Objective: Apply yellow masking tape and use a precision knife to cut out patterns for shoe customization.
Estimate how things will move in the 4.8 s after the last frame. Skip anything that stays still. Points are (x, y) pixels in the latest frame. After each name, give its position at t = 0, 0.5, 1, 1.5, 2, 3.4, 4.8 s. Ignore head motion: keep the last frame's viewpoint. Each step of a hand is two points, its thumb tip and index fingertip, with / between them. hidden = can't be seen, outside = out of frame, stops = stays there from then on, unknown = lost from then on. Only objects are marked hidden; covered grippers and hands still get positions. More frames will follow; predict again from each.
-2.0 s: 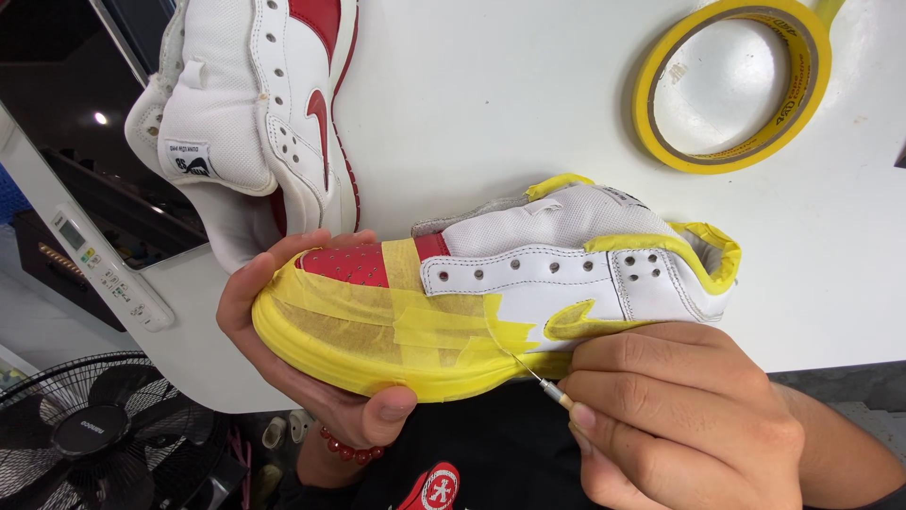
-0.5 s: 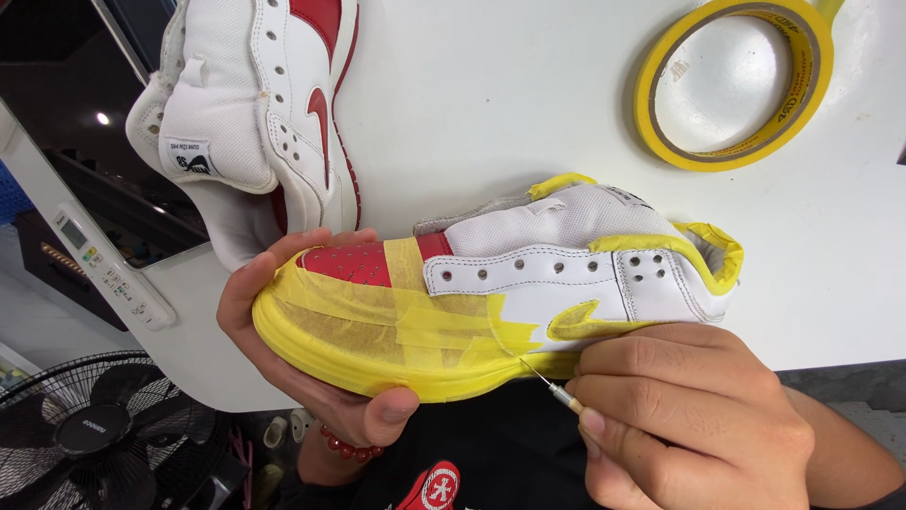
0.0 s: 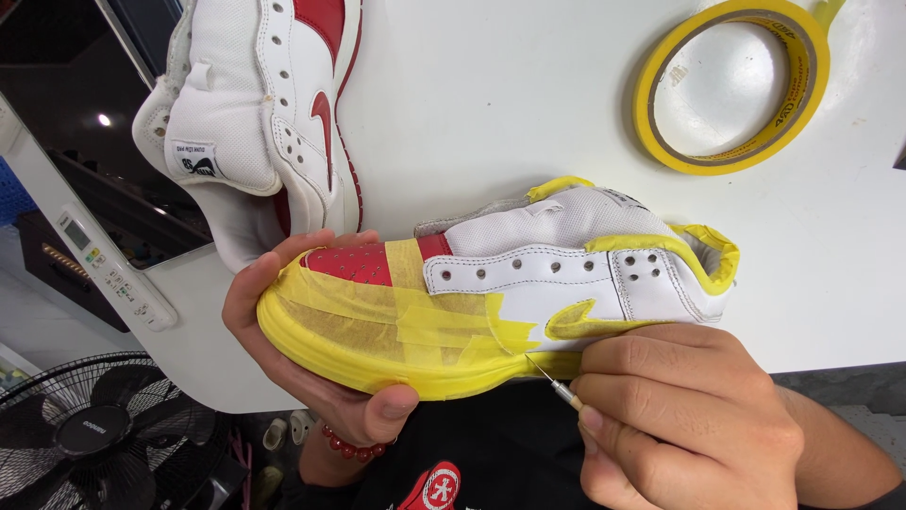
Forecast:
right hand: (566, 405)/(609, 412) (566, 417)/(600, 415) (578, 415)/(607, 416) (580, 417)/(614, 412) (581, 435)/(610, 414) (575, 405)/(629, 420) (587, 410)/(622, 415)

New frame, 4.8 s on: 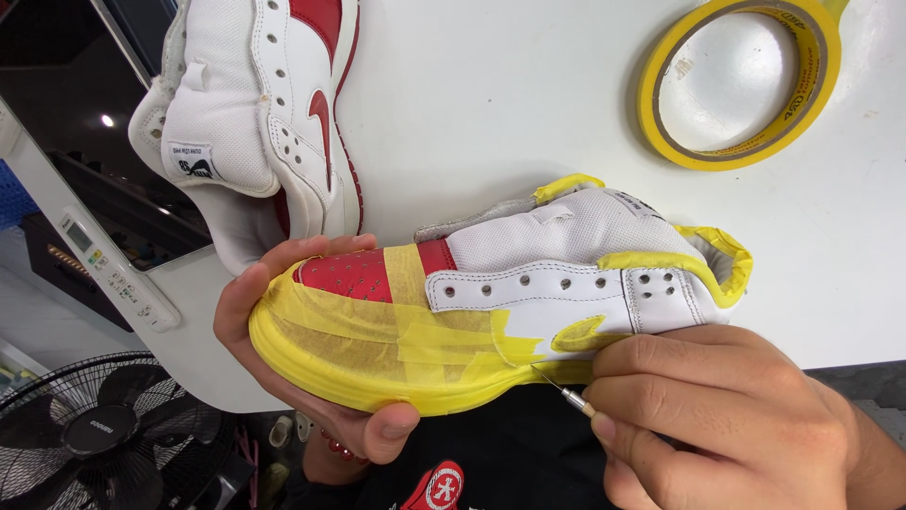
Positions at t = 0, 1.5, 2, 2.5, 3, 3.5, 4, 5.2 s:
red and white sneaker masked with yellow tape: (494, 303) (491, 306) (483, 325) (462, 337) (462, 335) (460, 356) (448, 368) (459, 366)
precision knife with wooden handle: (590, 412) (605, 434) (678, 453) (632, 446) (636, 445) (734, 446) (694, 456) (681, 462)
left hand: (400, 399)/(247, 260) (402, 405)/(244, 271) (409, 448)/(253, 321) (421, 474)/(251, 369) (423, 478)/(252, 370) outside/(221, 432) outside/(286, 452) (511, 508)/(364, 453)
right hand: (589, 413)/(625, 419) (596, 444)/(624, 448) (624, 429)/(648, 422) (592, 409)/(607, 415) (590, 405)/(611, 412) (546, 422)/(572, 422) (521, 414)/(598, 470) (513, 400)/(577, 462)

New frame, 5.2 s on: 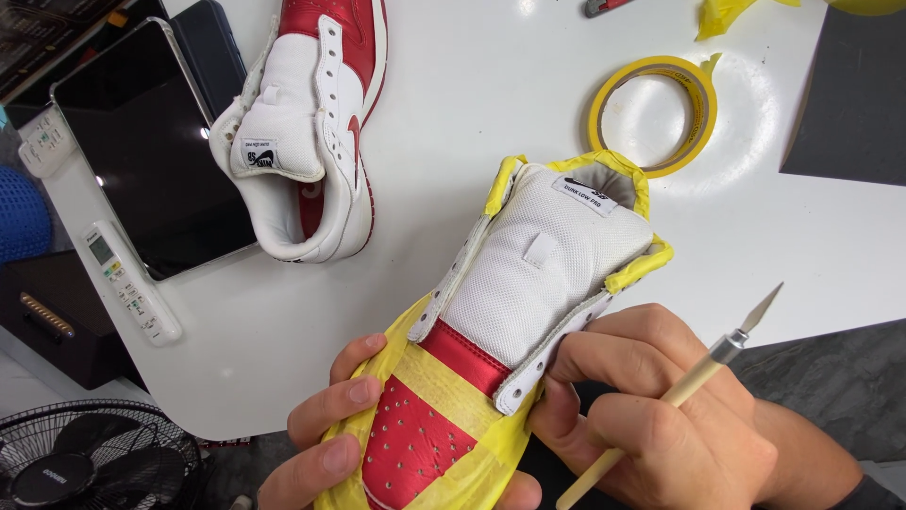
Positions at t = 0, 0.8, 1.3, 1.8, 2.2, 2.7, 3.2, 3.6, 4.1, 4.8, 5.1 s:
red and white sneaker masked with yellow tape: (493, 340) (480, 341) (486, 342) (483, 344) (468, 335) (474, 334) (479, 332) (478, 328) (477, 328) (477, 338) (481, 328)
precision knife with wooden handle: (672, 397) (691, 390) (676, 387) (664, 386) (678, 363) (667, 392) (678, 389) (670, 401) (703, 394) (670, 380) (655, 360)
left hand: (533, 474)/(433, 393) (494, 504)/(319, 431) (510, 498)/(321, 458) (509, 497)/(324, 460) (483, 475)/(289, 410) (475, 469)/(294, 399) (464, 450)/(296, 370) (461, 441)/(300, 359) (454, 450)/(289, 356) (460, 455)/(303, 366) (455, 422)/(320, 322)
right hand: (534, 372)/(595, 402) (528, 381)/(612, 405) (526, 375)/(598, 407) (524, 373)/(586, 405) (540, 368)/(604, 379) (528, 390)/(593, 416) (544, 384)/(604, 407) (533, 396)/(603, 426) (534, 385)/(599, 400) (529, 377)/(590, 392) (538, 379)/(583, 385)

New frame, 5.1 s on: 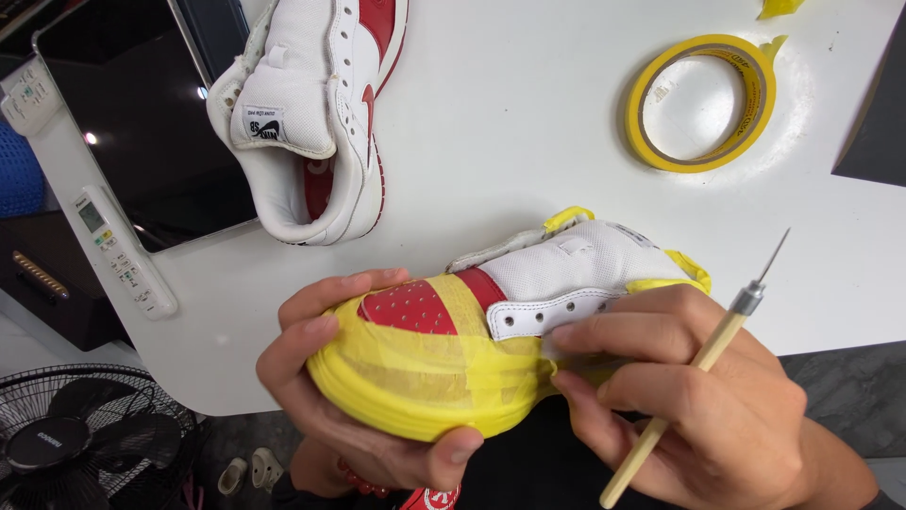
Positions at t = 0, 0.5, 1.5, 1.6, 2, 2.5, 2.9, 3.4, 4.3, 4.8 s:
red and white sneaker masked with yellow tape: (503, 326) (507, 304) (522, 308) (524, 309) (525, 309) (527, 311) (533, 314) (536, 319) (519, 307) (519, 304)
precision knife with wooden handle: (697, 368) (639, 412) (644, 403) (646, 404) (647, 413) (643, 405) (661, 371) (662, 368) (633, 418) (630, 409)
left hand: (472, 428)/(324, 314) (455, 376)/(345, 272) (468, 379)/(339, 286) (468, 379)/(341, 285) (462, 382)/(345, 283) (467, 383)/(347, 286) (477, 395)/(347, 291) (488, 409)/(351, 308) (471, 386)/(342, 289) (472, 381)/(335, 288)
right hand: (560, 381)/(615, 393) (624, 412)/(650, 397) (616, 391)/(645, 386) (617, 387)/(646, 385) (630, 399)/(666, 396) (615, 395)/(652, 394) (585, 367)/(620, 344) (568, 378)/(635, 383) (610, 432)/(637, 415) (613, 392)/(631, 395)

